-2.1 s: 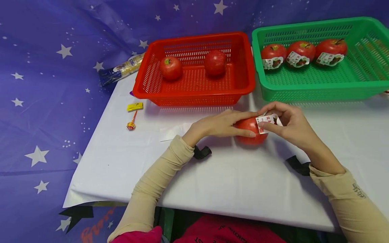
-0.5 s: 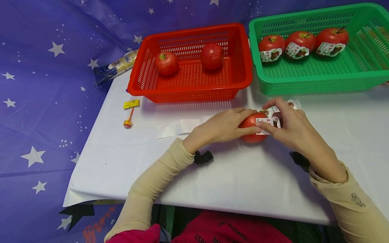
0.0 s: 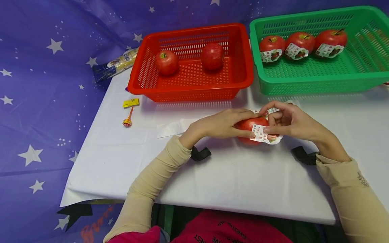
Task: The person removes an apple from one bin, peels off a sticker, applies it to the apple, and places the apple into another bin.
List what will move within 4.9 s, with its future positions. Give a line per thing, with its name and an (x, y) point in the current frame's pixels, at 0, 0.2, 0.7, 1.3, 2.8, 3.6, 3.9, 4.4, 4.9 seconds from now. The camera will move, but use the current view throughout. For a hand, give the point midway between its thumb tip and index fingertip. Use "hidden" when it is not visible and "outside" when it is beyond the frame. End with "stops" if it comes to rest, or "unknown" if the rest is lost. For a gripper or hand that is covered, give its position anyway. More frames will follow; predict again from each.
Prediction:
red apple: (250, 130) (250, 129) (250, 129) (248, 129) (251, 135) (294, 39) (275, 68) (278, 69) (275, 64)
printed fruit sticker: (266, 135) (264, 134) (263, 135) (260, 133) (249, 147) (285, 54) hidden hidden hidden
left hand: (256, 126) (256, 126) (256, 127) (254, 126) (259, 122) (271, 64) (271, 66) (274, 72) (272, 79)
right hand: (264, 125) (267, 127) (266, 129) (264, 128) (247, 135) (292, 41) (278, 67) (281, 69) (280, 66)

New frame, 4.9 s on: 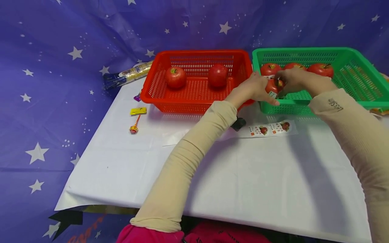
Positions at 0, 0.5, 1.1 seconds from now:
left hand: (272, 98) (265, 106) unknown

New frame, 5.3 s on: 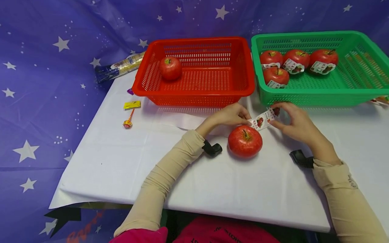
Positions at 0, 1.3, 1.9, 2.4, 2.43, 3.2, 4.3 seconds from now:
printed fruit sticker: (258, 123) hidden hidden hidden hidden (271, 119) (274, 116)
long white sticker backing strip: (228, 127) (229, 129) (246, 120) (231, 128) (231, 128) (240, 122) (174, 137)
left hand: (249, 124) (262, 120) (246, 114) (245, 117) (246, 118) (242, 116) (252, 136)
right hand: (271, 115) (259, 128) (278, 115) (263, 118) (261, 119) (275, 116) (268, 116)

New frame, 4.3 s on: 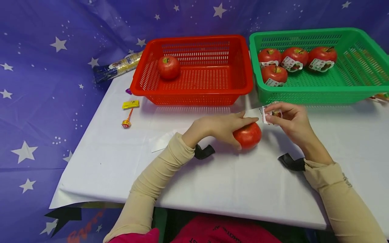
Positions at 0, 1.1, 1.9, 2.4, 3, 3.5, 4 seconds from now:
red apple: (247, 135) (251, 127) (248, 127) (248, 128) (249, 129) (249, 134) (248, 134)
printed fruit sticker: (272, 115) (262, 124) (257, 125) (257, 129) (254, 132) (252, 141) (251, 141)
left hand: (250, 134) (255, 125) (253, 121) (252, 122) (255, 126) (259, 131) (258, 127)
right hand: (266, 115) (256, 123) (259, 121) (264, 124) (256, 119) (255, 124) (252, 128)

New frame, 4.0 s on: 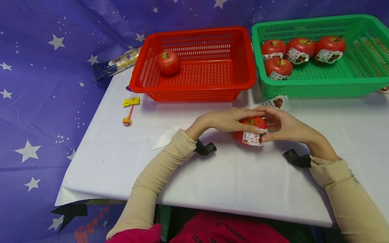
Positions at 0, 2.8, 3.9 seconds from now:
red apple: (251, 131) (305, 69) (314, 63)
printed fruit sticker: (253, 138) (303, 73) hidden
left hand: (261, 123) (272, 83) (157, 62)
right hand: (255, 124) (305, 62) (219, 1)

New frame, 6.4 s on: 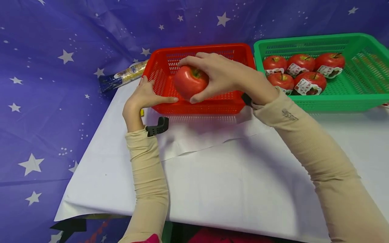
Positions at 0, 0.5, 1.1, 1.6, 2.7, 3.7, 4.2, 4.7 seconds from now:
red apple: (191, 82) (236, 141) (242, 148) stops
long white sticker backing strip: (222, 135) (222, 135) (222, 135) (222, 136) (206, 131) (199, 132) stops
left hand: (163, 86) (162, 85) (187, 86) (245, 137) (258, 127) stops
right hand: (184, 86) (228, 143) (242, 132) (262, 121) (261, 126) (256, 126) (258, 129) (263, 127)

